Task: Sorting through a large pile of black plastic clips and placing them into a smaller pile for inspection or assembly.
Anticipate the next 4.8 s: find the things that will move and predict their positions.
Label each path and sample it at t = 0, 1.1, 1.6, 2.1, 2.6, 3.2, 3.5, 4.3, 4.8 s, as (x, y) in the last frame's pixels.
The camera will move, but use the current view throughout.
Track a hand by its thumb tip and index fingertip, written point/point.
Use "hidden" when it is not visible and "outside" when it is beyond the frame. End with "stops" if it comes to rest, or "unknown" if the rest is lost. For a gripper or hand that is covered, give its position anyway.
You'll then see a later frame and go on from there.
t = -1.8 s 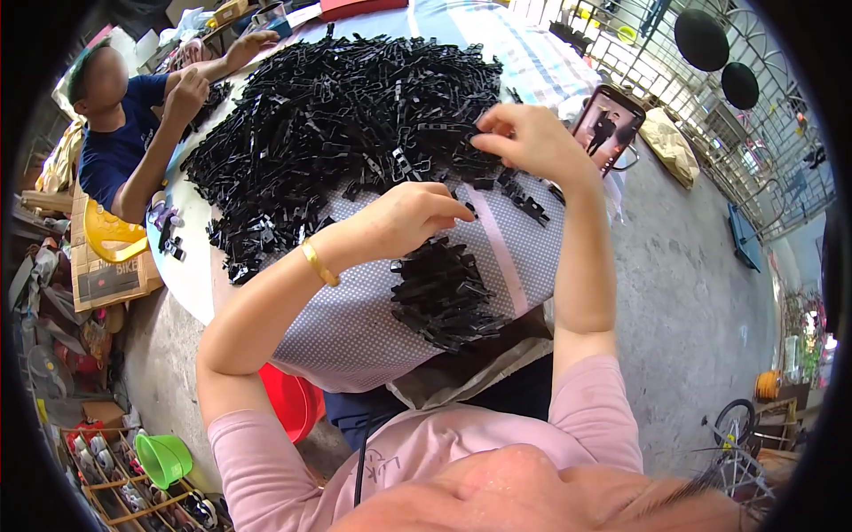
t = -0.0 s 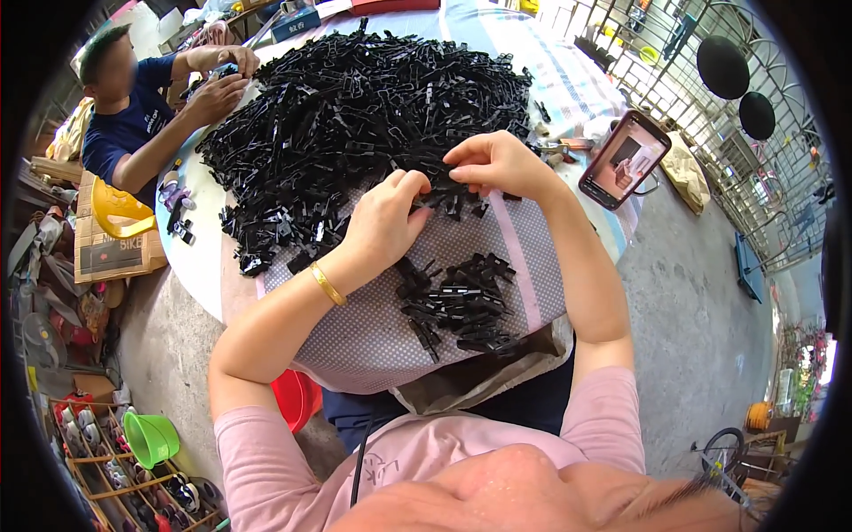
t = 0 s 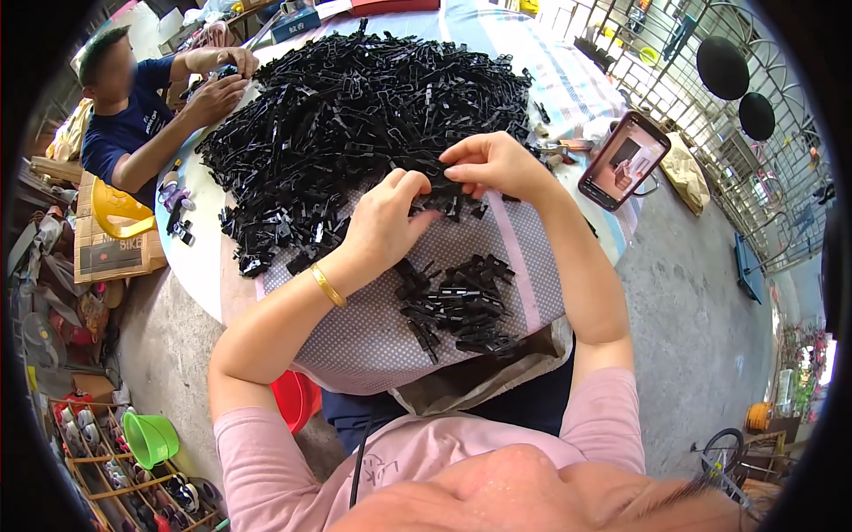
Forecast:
black plastic clip: hidden (428, 163) (418, 179) (419, 179) (411, 174) (438, 194) hidden hidden hidden
left hand: (424, 213)/(419, 189) (397, 177)/(403, 167) (395, 179)/(406, 161) (407, 189)/(408, 158) (404, 184)/(397, 145) (419, 208)/(424, 180) (447, 250)/(455, 233) (409, 187)/(403, 148) (405, 192)/(404, 157)
right hand: (448, 175)/(440, 165) (447, 152)/(433, 133) (426, 185)/(416, 167) (424, 184)/(423, 167) (417, 191)/(420, 160) (449, 158)/(436, 158) (465, 175)/(444, 168) (431, 186)/(417, 173) (424, 188)/(421, 168)

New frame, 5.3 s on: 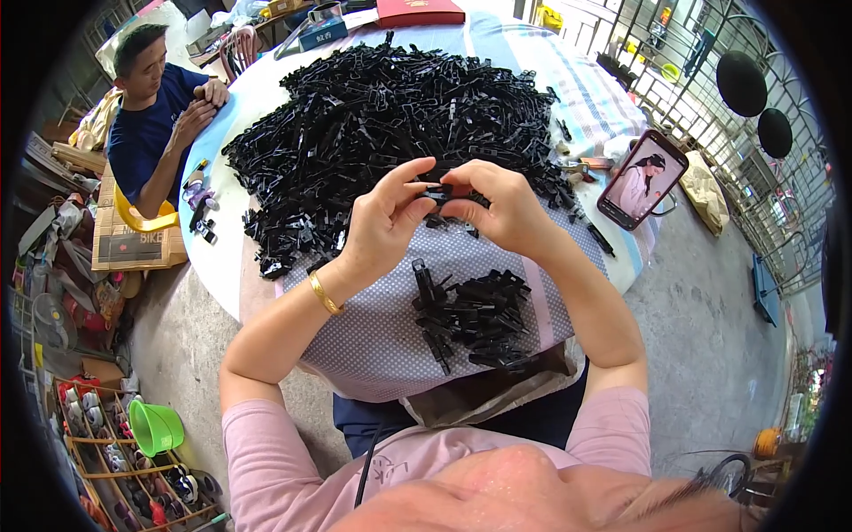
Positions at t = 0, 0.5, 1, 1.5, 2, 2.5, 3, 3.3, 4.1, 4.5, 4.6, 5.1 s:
black plastic clip: (442, 193) (475, 261) hidden hidden hidden hidden hidden hidden hidden hidden hidden hidden
black plastic clip: hidden hidden hidden hidden hidden hidden hidden hidden (473, 160) (463, 175) (446, 185) (447, 186)
left hand: (426, 203)/(426, 161) (457, 269)/(465, 250) (421, 208)/(414, 199) (431, 199)/(427, 195) (425, 197)/(431, 190) (426, 202)/(432, 189) (467, 296)/(475, 272) (435, 208)/(430, 197) (415, 173)/(422, 171) (414, 178)/(428, 180) (416, 180)/(430, 182) (430, 201)/(430, 182)
right hand: (442, 216)/(444, 179) (477, 171)/(468, 174) (461, 204)/(464, 196) (446, 200)/(450, 190) (453, 203)/(452, 198) (444, 212)/(443, 185) (478, 178)/(473, 165) (465, 178)/(465, 168) (467, 164)/(463, 157) (456, 184)/(451, 161) (451, 191)/(447, 174) (445, 195)/(445, 170)

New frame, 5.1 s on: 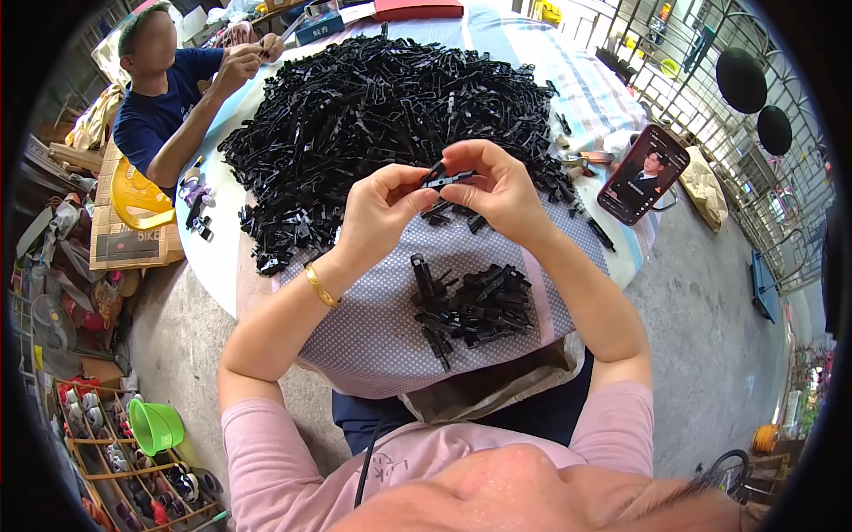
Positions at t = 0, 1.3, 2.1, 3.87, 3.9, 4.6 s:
black plastic clip: hidden (466, 148) (438, 172) hidden hidden hidden
left hand: (429, 195)/(429, 176) (468, 210)/(467, 204) (433, 181)/(436, 170) (464, 214)/(461, 195) (461, 214)/(457, 196) (444, 185)/(438, 149)
right hand: (444, 190)/(444, 164) (466, 161)/(467, 148) (453, 194)/(450, 179) (473, 179)/(471, 167) (473, 179)/(473, 168) (474, 161)/(458, 148)

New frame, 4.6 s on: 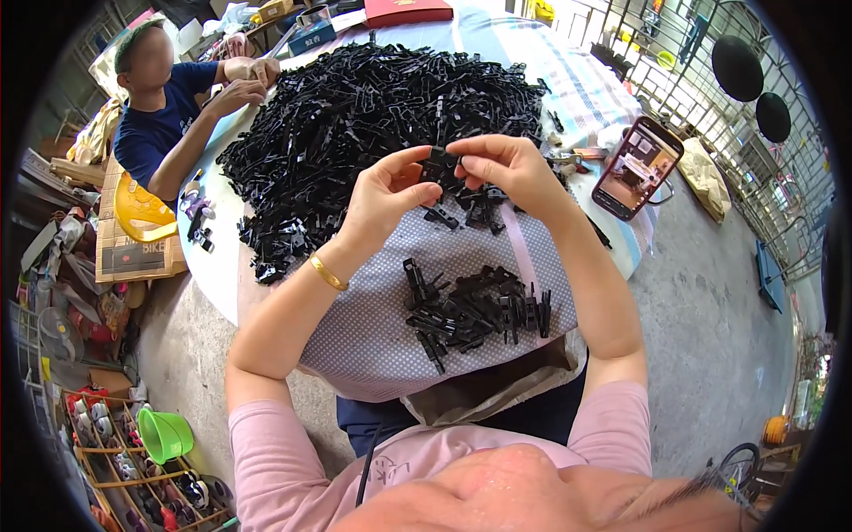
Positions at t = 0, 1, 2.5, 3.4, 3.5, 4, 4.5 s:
black plastic clip: (441, 162) (423, 176) hidden hidden hidden hidden hidden
left hand: (435, 189)/(429, 153) (410, 180)/(417, 151) (467, 214)/(457, 204) (435, 183)/(436, 166) (434, 183)/(432, 165) (432, 188)/(430, 160) (432, 192)/(434, 152)
right hand: (463, 164)/(448, 151) (449, 193)/(433, 174) (504, 186)/(506, 177) (452, 164)/(439, 159) (449, 168)/(435, 162) (446, 183)/(444, 172) (449, 199)/(445, 172)

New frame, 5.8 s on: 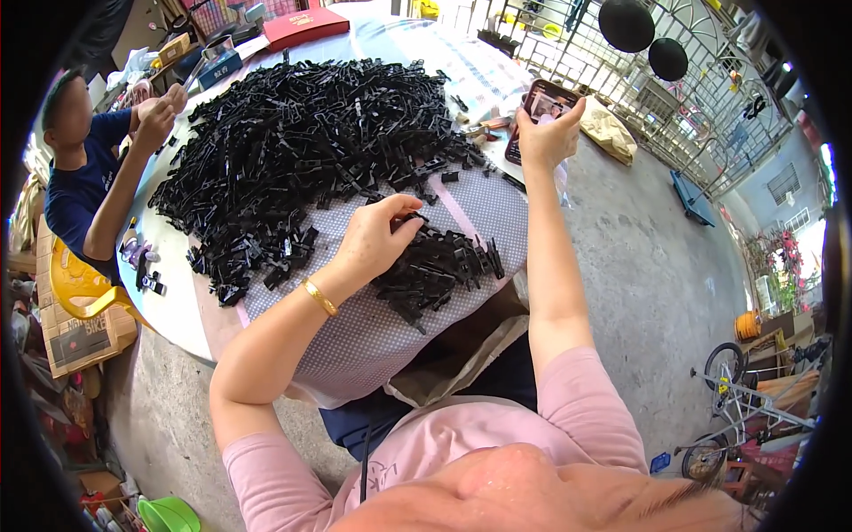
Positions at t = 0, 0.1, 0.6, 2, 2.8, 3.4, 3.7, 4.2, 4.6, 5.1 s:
black plastic clip: hidden hidden hidden hidden hidden (387, 123) (359, 149) (354, 168) (369, 170) (398, 198)
left hand: (414, 224)/(413, 205) (419, 225)/(416, 204) (422, 221)/(415, 209) (371, 213)/(379, 195) (328, 171)/(325, 159) (391, 186)/(393, 178) (352, 159)/(353, 154) (346, 182)/(345, 153) (350, 177)/(347, 148) (386, 211)/(392, 192)
right hand: (517, 111)/(584, 102) (518, 111)/(583, 103) (519, 110)/(583, 104) (439, 166)/(437, 158) (368, 207)/(353, 211) (393, 124)/(388, 114) (373, 152)/(364, 140) (369, 184)/(361, 167) (367, 192)/(357, 161) (401, 126)/(392, 127)

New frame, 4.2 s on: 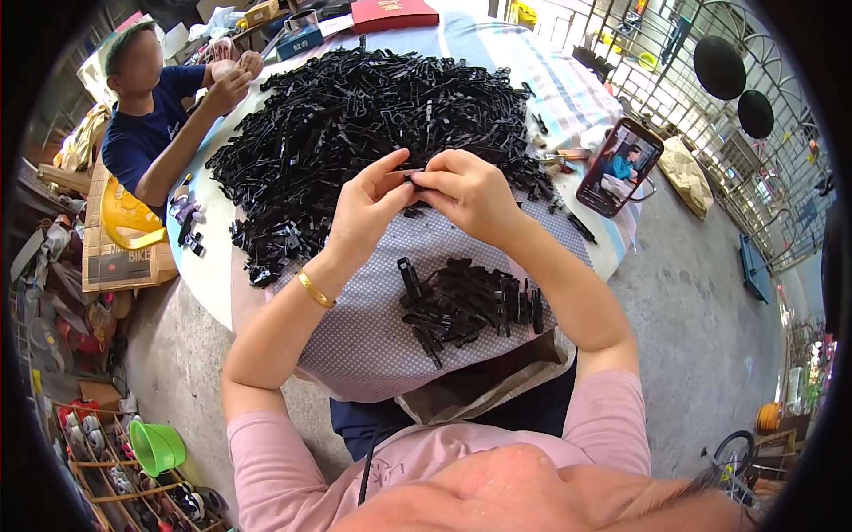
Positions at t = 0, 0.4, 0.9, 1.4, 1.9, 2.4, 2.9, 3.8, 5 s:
black plastic clip: (413, 177) (427, 182) (453, 219) hidden hidden hidden hidden hidden hidden
black plastic clip: hidden hidden hidden hidden (405, 180) (411, 180) (411, 180) (428, 182) (456, 238)
left hand: (402, 190)/(407, 158) (406, 185)/(409, 154) (437, 229)/(448, 211) (419, 201)/(420, 192) (396, 176)/(407, 170) (402, 177)/(412, 169) (399, 183)/(406, 165) (414, 189)/(415, 165) (414, 183)/(412, 175)
right hand: (425, 197)/(420, 178) (420, 207)/(417, 170) (470, 141)/(461, 140) (461, 166)/(451, 160) (458, 176)/(443, 154) (428, 170)/(428, 167) (420, 179)/(418, 177) (438, 178)/(432, 170) (428, 172)/(419, 165)

